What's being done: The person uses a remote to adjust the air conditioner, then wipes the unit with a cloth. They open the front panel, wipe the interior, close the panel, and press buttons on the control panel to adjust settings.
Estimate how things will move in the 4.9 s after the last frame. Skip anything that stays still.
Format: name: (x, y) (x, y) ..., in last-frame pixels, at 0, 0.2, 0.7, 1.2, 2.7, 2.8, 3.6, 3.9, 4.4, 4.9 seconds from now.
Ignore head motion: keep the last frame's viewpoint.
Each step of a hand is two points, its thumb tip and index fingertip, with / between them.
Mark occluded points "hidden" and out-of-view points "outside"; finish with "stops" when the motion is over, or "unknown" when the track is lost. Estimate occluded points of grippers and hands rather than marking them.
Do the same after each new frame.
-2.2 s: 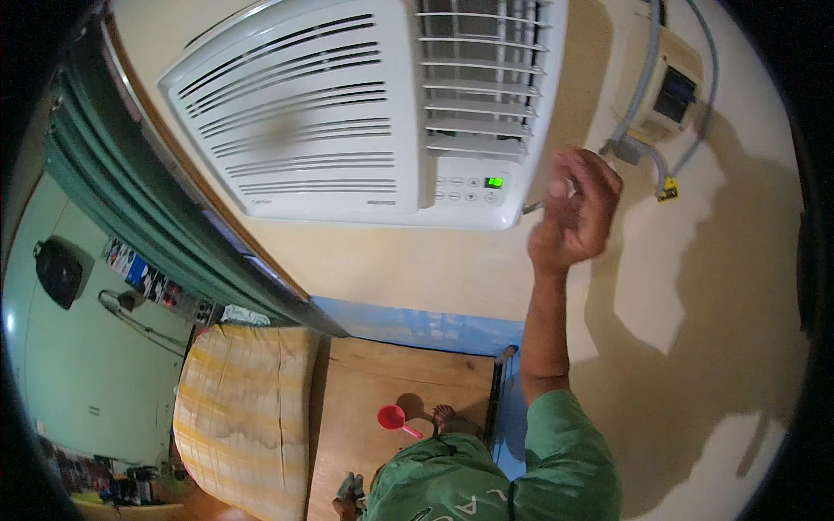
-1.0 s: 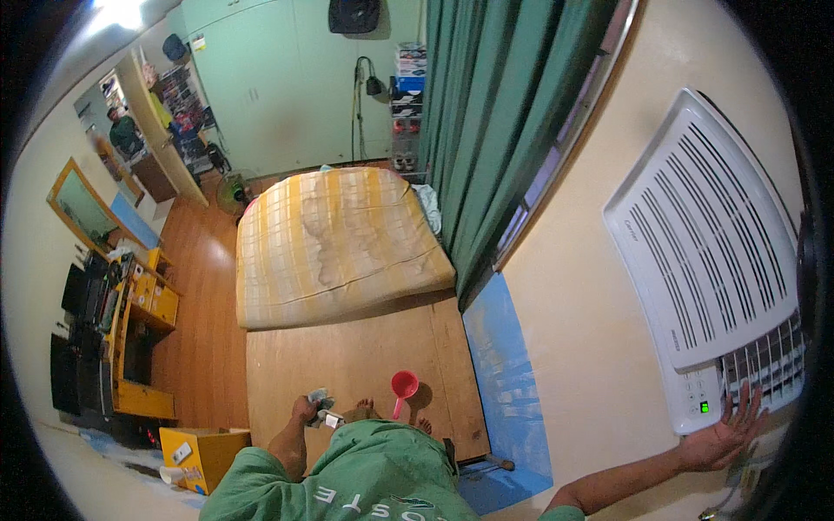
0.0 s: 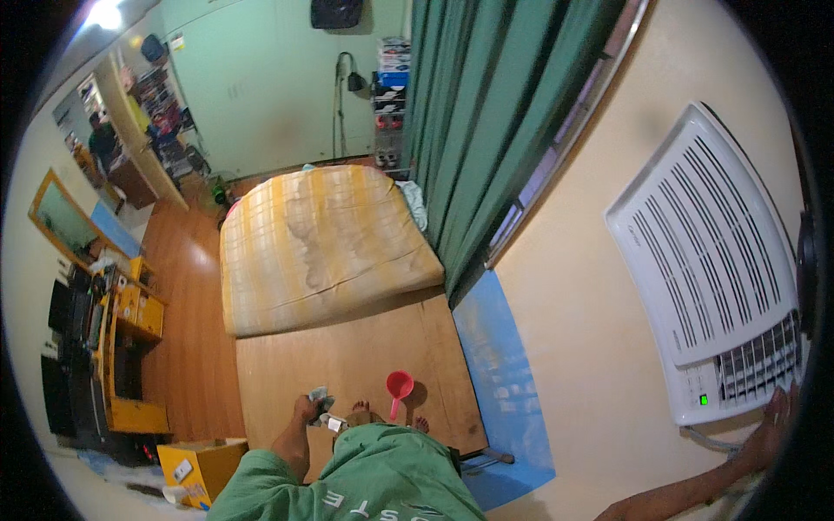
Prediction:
left hand: (322, 400)/(314, 403) (320, 398)/(315, 399) (322, 393)/(322, 394) (322, 389)/(330, 392) (335, 390)/(343, 389) (335, 390)/(343, 389) (333, 388)/(339, 390) (324, 389)/(333, 392) (330, 384)/(336, 389) (343, 375)/(350, 378)

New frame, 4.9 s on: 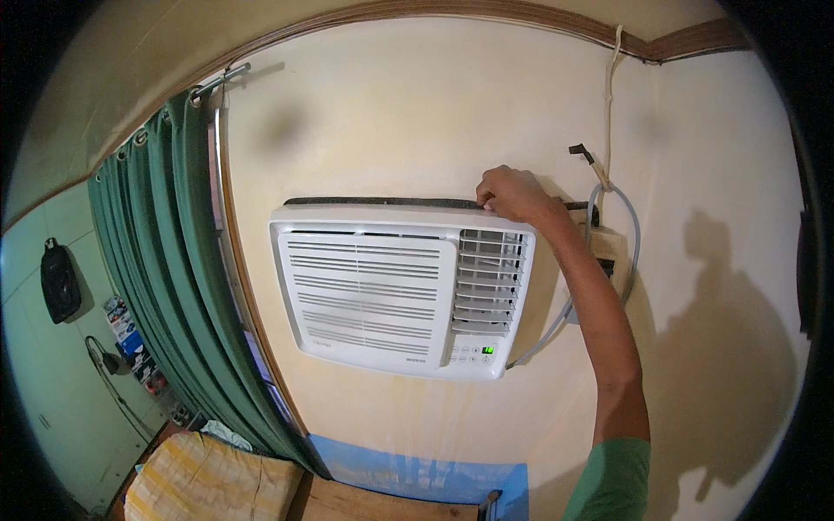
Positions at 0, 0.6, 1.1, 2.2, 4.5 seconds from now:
right hand: (490, 208)/(485, 203) (495, 203)/(496, 196) (506, 195)/(505, 194) (499, 321)/(506, 286) unknown

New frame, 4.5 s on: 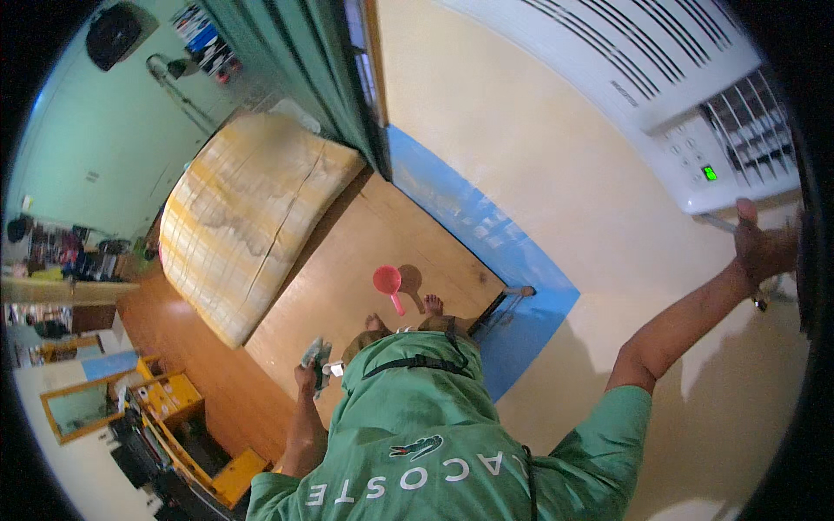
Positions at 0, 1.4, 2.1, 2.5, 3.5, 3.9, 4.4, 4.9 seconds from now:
left hand: (314, 358)/(315, 364) (310, 348)/(310, 355) (309, 345)/(310, 345) stops

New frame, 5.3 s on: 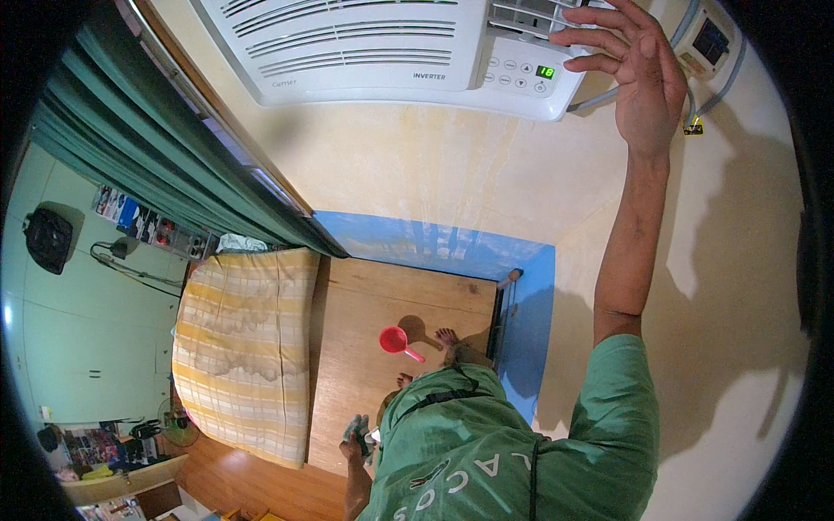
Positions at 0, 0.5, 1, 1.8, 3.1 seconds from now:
right hand: (644, 34)/outside (647, 31)/outside (656, 39)/outside (658, 41)/outside (691, 54)/outside

